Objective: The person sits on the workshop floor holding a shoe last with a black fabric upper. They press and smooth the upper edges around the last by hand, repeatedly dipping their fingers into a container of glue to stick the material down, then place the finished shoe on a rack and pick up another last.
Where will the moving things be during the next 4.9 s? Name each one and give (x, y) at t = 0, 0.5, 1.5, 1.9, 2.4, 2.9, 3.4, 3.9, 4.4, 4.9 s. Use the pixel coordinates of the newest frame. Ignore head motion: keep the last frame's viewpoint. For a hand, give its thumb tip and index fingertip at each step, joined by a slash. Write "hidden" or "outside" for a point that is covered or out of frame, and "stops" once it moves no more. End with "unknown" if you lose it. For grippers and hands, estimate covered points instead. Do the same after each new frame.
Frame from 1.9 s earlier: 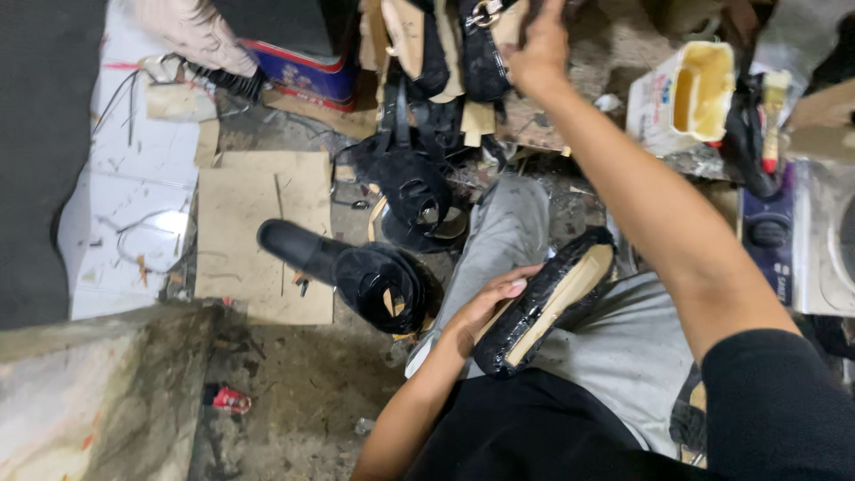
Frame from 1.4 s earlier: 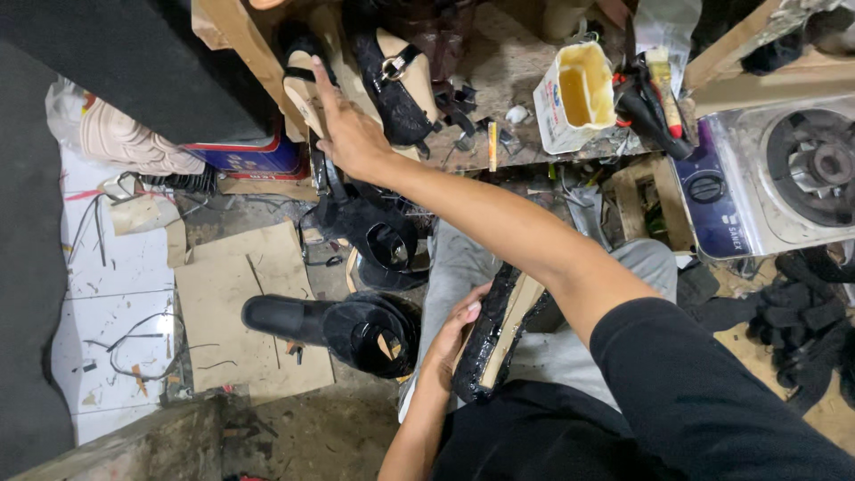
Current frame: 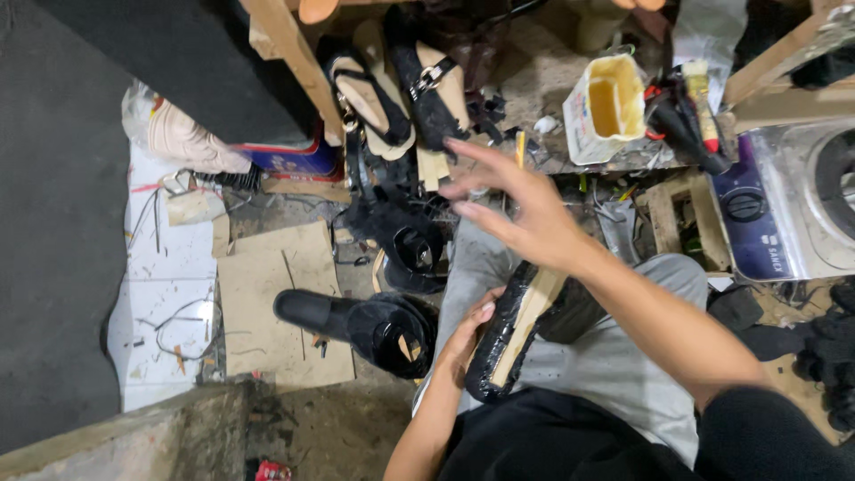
shoe last with black fabric upper and tan insole: (516, 325) (472, 280) (490, 230) (518, 269) (510, 280) (561, 269) (591, 289) stops
left hand: (491, 307)/(516, 292) (432, 277)/(492, 271) (447, 260)/(500, 237) (467, 302)/(512, 275) (471, 321)/(484, 266) (528, 303)/(524, 247) (562, 329)/(547, 253) (559, 324)/(548, 256) stops
right hand: (474, 218)/(468, 155) (599, 322)/(611, 298) (626, 320)/(633, 293) (629, 180)/(657, 141) (575, 98)/(602, 104) (705, 310)/(634, 228) (710, 345)/(630, 251) (690, 348)/(626, 264) (675, 350)/(622, 272) (661, 358)/(618, 285)

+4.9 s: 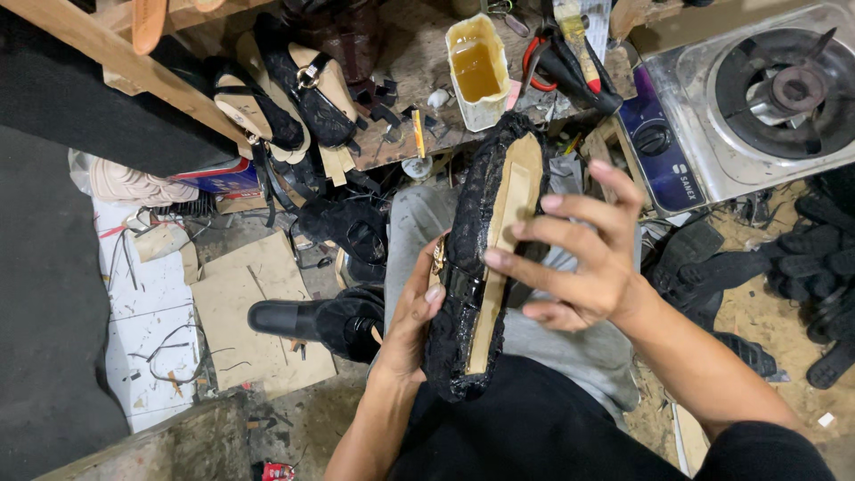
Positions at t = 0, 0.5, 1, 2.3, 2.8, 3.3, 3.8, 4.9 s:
shoe last with black fabric upper and tan insole: (486, 257) (489, 257) (485, 259) (427, 241) (420, 244) (451, 228) (465, 249) (472, 249)
left hand: (438, 291)/(456, 231) (441, 290)/(458, 232) (438, 291)/(456, 234) (408, 277)/(383, 230) (391, 280)/(381, 245) (447, 280)/(417, 249) (454, 301)/(429, 283) (462, 304)/(434, 278)
right hand: (524, 311)/(489, 248) (519, 331)/(483, 266) (517, 303)/(481, 263) (501, 109)/(498, 73) (493, 69)/(514, 78) (532, 288)/(450, 230) (520, 328)/(475, 250) (511, 350)/(474, 285)

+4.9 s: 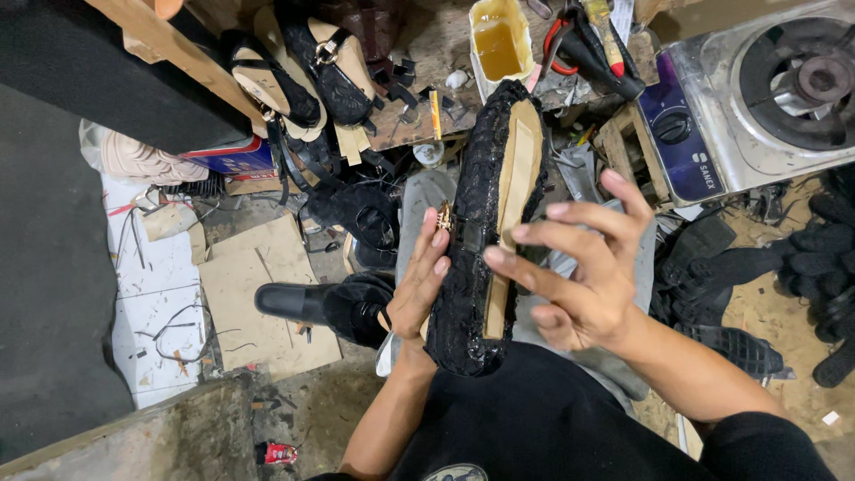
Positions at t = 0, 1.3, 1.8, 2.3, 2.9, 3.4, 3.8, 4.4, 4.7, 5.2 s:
shoe last with black fabric upper and tan insole: (489, 228) (483, 229) (473, 228) (441, 233) (455, 207) (471, 221) stops
left hand: (477, 285)/(451, 256) (472, 279)/(446, 250) (457, 282)/(439, 251) (419, 284)/(396, 242) (456, 256)/(422, 219) (461, 267)/(441, 238) (465, 268)/(446, 241) (472, 271)/(445, 236) stops
right hand: (531, 325)/(492, 262) (510, 303)/(485, 261) (506, 282)/(474, 258) (493, 70)/(509, 65) (546, 231)/(476, 200) (528, 284)/(480, 225) (533, 301)/(489, 239) (533, 317)/(484, 263) (527, 324)/(479, 270) (528, 332)/(478, 278)

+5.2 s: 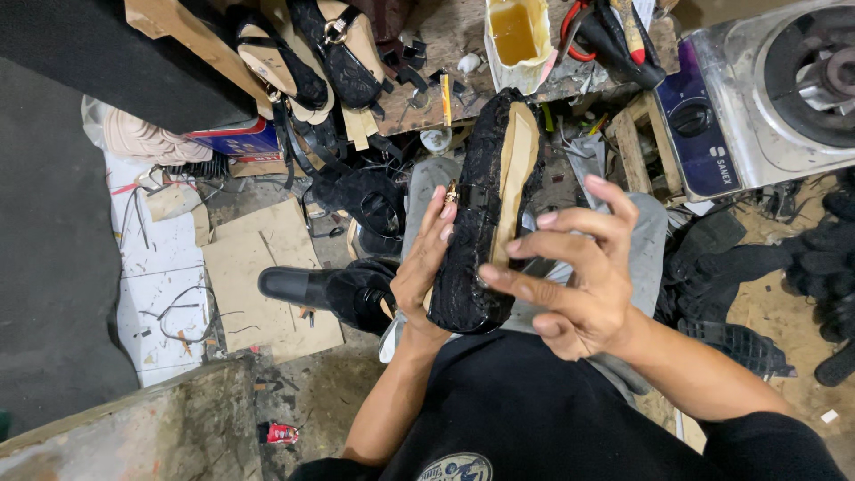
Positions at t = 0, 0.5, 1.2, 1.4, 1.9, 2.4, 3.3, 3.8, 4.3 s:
shoe last with black fabric upper and tan insole: (486, 212) (486, 211) (490, 221) (492, 227) (494, 238) (486, 267) (470, 260) (475, 271) (476, 274)
left hand: (479, 262)/(452, 222) (479, 257)/(455, 218) (482, 267)/(458, 218) (483, 265)/(464, 218) (488, 268)/(471, 220) (489, 281)/(472, 226) (428, 258)/(432, 212) (428, 254)/(435, 215) (428, 247)/(442, 211)
right hand: (537, 327)/(487, 270) (531, 307)/(486, 261) (531, 328)/(489, 273) (533, 325)/(485, 273) (523, 321)/(481, 274) (527, 313)/(480, 258) (508, 266)/(472, 185) (494, 277)/(466, 207) (495, 262)/(466, 190)

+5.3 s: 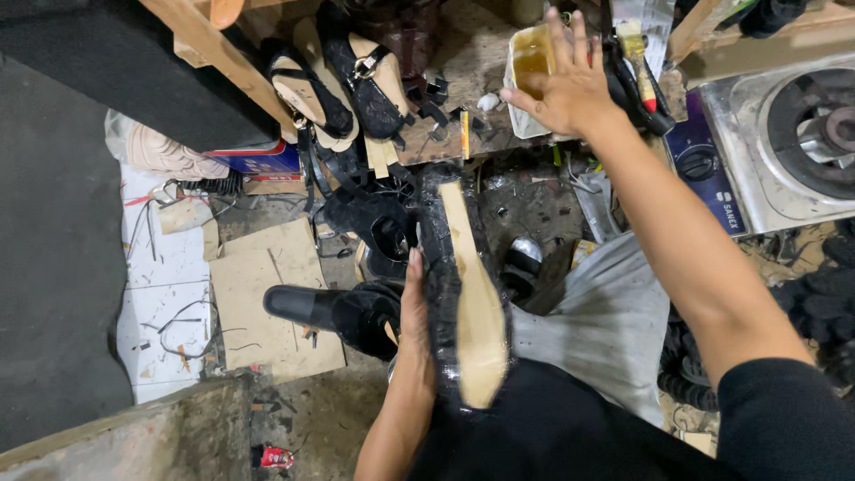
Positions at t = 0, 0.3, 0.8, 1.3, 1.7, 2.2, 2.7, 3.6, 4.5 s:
shoe last with black fabric upper and tan insole: (464, 289) (449, 294) (478, 300) (475, 305) (470, 305) (471, 303) (469, 302) stops
left hand: (412, 254)/(440, 233) (403, 256)/(423, 217) (438, 265)/(442, 213) (440, 267)/(444, 217) (430, 264)/(440, 217) (433, 266)/(443, 217) (429, 261)/(440, 216) (426, 259)/(437, 214) (424, 263)/(434, 219)
right hand: (508, 96)/(532, 81) (537, 86)/(556, 108) (528, 293)/(485, 211) (508, 275)/(487, 205) (500, 285)/(483, 229) (494, 282)/(478, 230) (495, 306)/(479, 256) (492, 321)/(476, 293) (487, 331)/(469, 303)

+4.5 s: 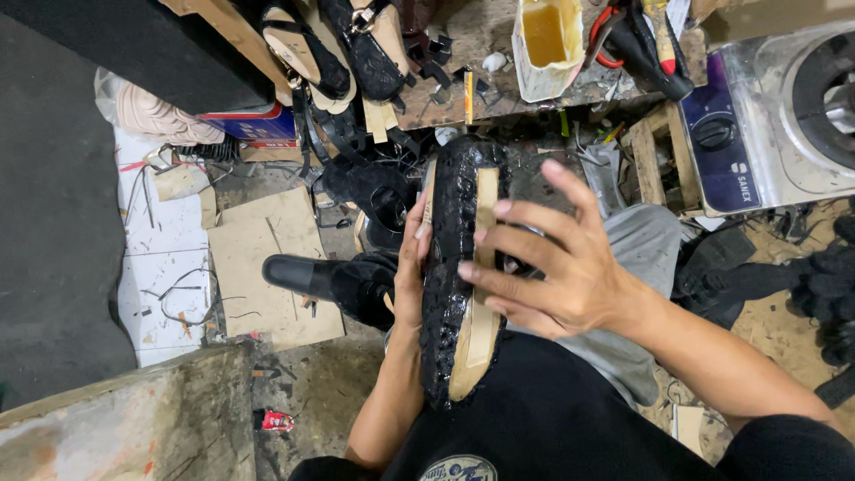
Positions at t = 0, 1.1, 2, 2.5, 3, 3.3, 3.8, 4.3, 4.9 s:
shoe last with black fabric upper and tan insole: (462, 273) (472, 278) (526, 236) (501, 233) (493, 234) (495, 233) (495, 230) (488, 225) (489, 231)
left hand: (423, 231)/(434, 187) (437, 241)/(449, 188) (485, 202)/(489, 169) (452, 205)/(460, 172) (446, 209)/(450, 175) (447, 208)/(450, 174) (446, 203)/(450, 168) stops
right hand: (485, 301)/(468, 272) (514, 210)/(495, 177) (536, 183)/(518, 149) (486, 190)/(480, 148) (462, 192)/(460, 132) (461, 191)/(453, 147) (449, 192)/(445, 155) (435, 187)/(430, 146) (431, 199)/(423, 160)

